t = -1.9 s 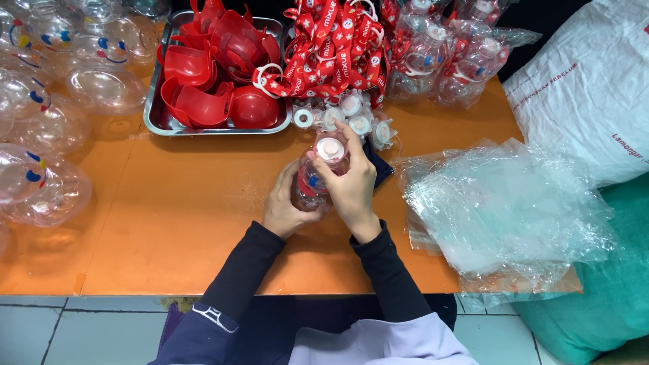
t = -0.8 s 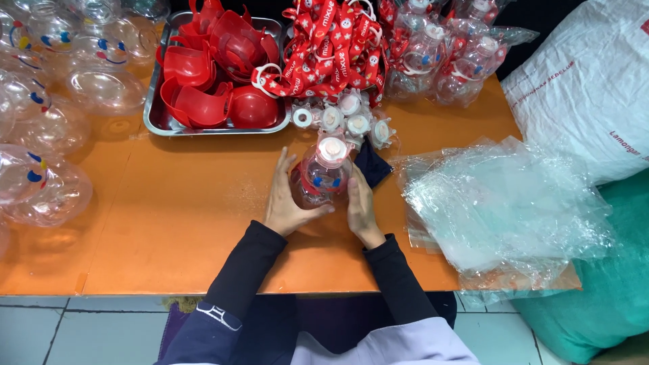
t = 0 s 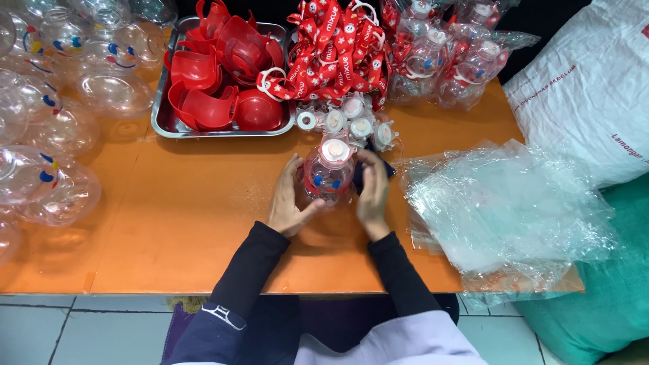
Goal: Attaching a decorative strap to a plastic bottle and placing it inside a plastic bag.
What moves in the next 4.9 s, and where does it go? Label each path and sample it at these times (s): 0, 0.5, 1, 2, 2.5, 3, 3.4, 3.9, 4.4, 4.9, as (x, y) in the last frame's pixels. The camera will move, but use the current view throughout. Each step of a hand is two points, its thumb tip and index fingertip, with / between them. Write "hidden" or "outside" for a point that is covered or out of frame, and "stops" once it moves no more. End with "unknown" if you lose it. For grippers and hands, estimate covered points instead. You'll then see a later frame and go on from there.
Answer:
red printed strap with white ring: (290, 86) (290, 86) (296, 87) (378, 51) (452, 138) (377, 187) (380, 190) (376, 209) (362, 230) (362, 240)
left hand: (325, 200)/(301, 159) (283, 120)/(282, 104) (293, 105)/(293, 87) (327, 68)/(333, 51) (287, 158)/(295, 142) (333, 208)/(317, 153) (329, 212)/(314, 160) (340, 250)/(334, 229) (331, 236)/(338, 229) (322, 239)/(335, 239)
right hand: (370, 167)/(360, 154) (331, 110)/(323, 99) (325, 117)/(322, 104) (402, 50)/(400, 34) (489, 120)/(475, 105) (406, 179)/(388, 167) (412, 184)/(394, 164) (391, 216)/(385, 200) (357, 238)/(364, 222) (420, 232)/(417, 237)

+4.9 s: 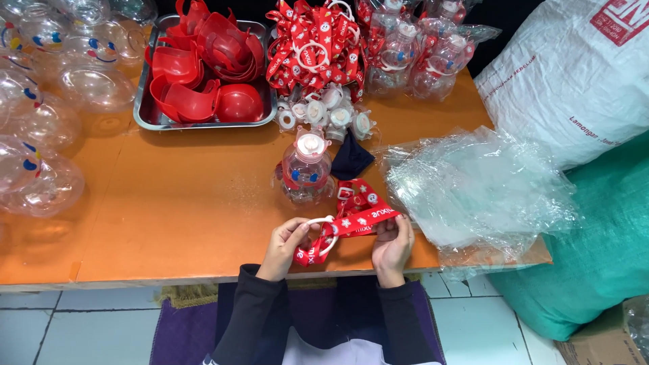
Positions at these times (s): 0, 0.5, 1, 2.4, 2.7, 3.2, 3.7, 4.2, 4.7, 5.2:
red printed strap with white ring: (343, 221) (334, 220) (330, 222) (334, 221) (335, 221) (372, 216) (339, 217) (340, 216) (340, 221) (337, 226)
left hand: (306, 224)/(319, 224) (311, 233)/(306, 222) (308, 241)/(301, 214) (301, 227)/(286, 216) (303, 231)/(287, 221) (286, 231)/(300, 222) (342, 233)/(315, 208) (321, 214)/(312, 204) (312, 220)/(312, 218) (290, 217)/(304, 212)
right hand: (400, 217)/(397, 221) (382, 200)/(388, 185) (303, 256)/(317, 197) (330, 234)/(340, 221) (334, 213)/(336, 222) (349, 211)/(351, 216) (348, 209)/(350, 190) (345, 206)/(340, 213) (354, 198)/(369, 214) (355, 200)/(370, 217)

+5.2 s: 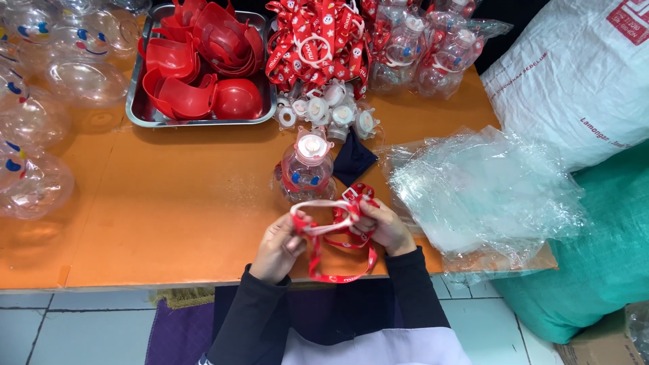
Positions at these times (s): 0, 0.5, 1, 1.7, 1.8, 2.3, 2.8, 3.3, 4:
red printed strap with white ring: (340, 228) (347, 220) (343, 226) (416, 165) (450, 133) (378, 91) (331, 135) (337, 172) (340, 182)
left hand: (292, 218)/(305, 213) (312, 226)/(314, 218) (317, 231)/(324, 220) (333, 191)/(325, 170) (360, 147)/(355, 136) (305, 35)/(314, 34) (240, 92)/(247, 80) (298, 124)/(303, 124) (287, 148)/(292, 144)
right hand: (359, 201)/(374, 220) (381, 188)/(376, 204) (339, 214)/(335, 186) (515, 105)/(501, 135) (582, 66)/(551, 106) (447, 70)/(456, 106) (357, 107)/(354, 138) (334, 122)/(338, 155) (330, 147)/(330, 169)

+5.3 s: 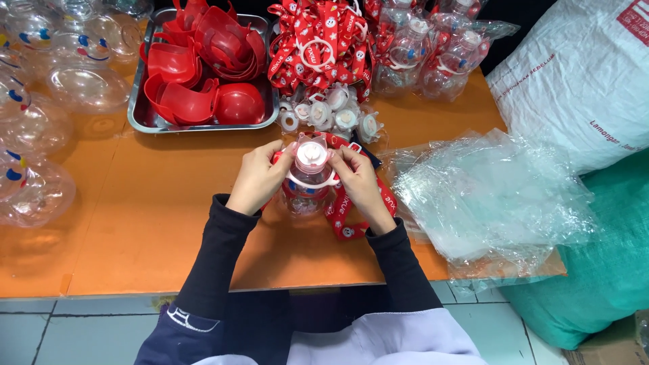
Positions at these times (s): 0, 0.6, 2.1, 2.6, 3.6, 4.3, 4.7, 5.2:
left hand: (295, 147)/(283, 168) (278, 147)/(274, 169) (296, 172)/(301, 148) (299, 180)/(302, 150) (318, 200)/(302, 151) (320, 197)/(302, 150) (317, 207)/(302, 150) (311, 206)/(298, 150)
right hand: (328, 151)/(330, 172) (333, 147)/(331, 162) (332, 153)/(328, 155) (348, 170)/(329, 163) (325, 193)/(330, 162) (313, 208)/(332, 161) (319, 214)/(332, 163) (325, 203)/(336, 160)

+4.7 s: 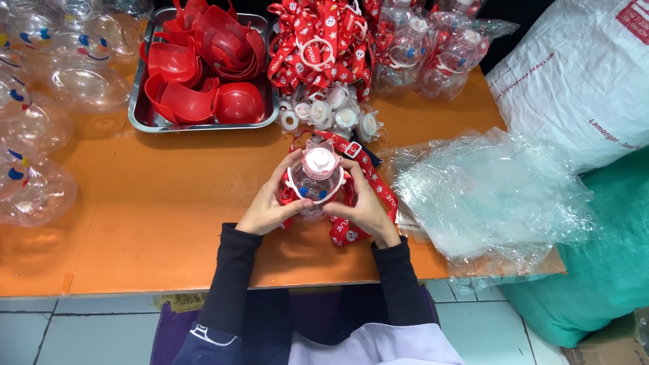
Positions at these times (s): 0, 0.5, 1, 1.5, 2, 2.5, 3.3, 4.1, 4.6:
left hand: (317, 206)/(302, 149) (311, 204)/(298, 149) (290, 184)/(300, 148) (290, 189)/(292, 153) (290, 189)/(291, 156) (312, 197)/(295, 141) (318, 212)/(304, 152) (295, 198)/(289, 179) (296, 204)/(276, 202)
right hand: (319, 212)/(331, 162) (325, 201)/(336, 158) (328, 203)/(340, 160) (327, 203)/(340, 161) (325, 201)/(341, 161) (324, 210)/(341, 165) (313, 211)/(327, 159) (314, 219)/(349, 155) (303, 208)/(338, 157)

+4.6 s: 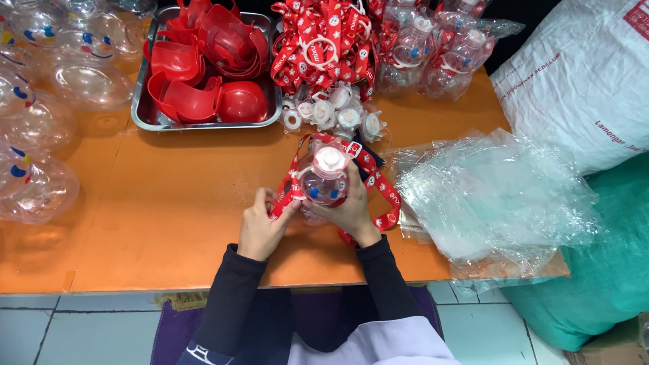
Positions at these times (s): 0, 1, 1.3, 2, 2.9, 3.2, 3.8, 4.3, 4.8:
clear snowman bottle with white cap: (323, 185) (334, 199) (335, 197) (333, 191) (331, 196) (331, 195) (308, 192) (306, 197) (301, 195)
red printed strap with white ring: (343, 175) (319, 179) (317, 178) (321, 174) (318, 177) (320, 176) (352, 176) (347, 186) (343, 193)
left hand: (297, 203)/(276, 201) (269, 183)/(259, 198) (264, 180)/(252, 195) (301, 180)/(298, 177) (296, 198)/(278, 198) (298, 199)/(287, 182) (324, 217)/(294, 156) (321, 224)/(296, 163) (316, 221)/(292, 162)
right hand: (304, 207)/(339, 156) (311, 208)/(355, 173) (313, 211)/(353, 176) (305, 208)/(349, 171) (321, 214)/(357, 175) (318, 212)/(354, 171) (307, 233)/(335, 162) (336, 189)/(339, 207) (342, 200)/(354, 204)

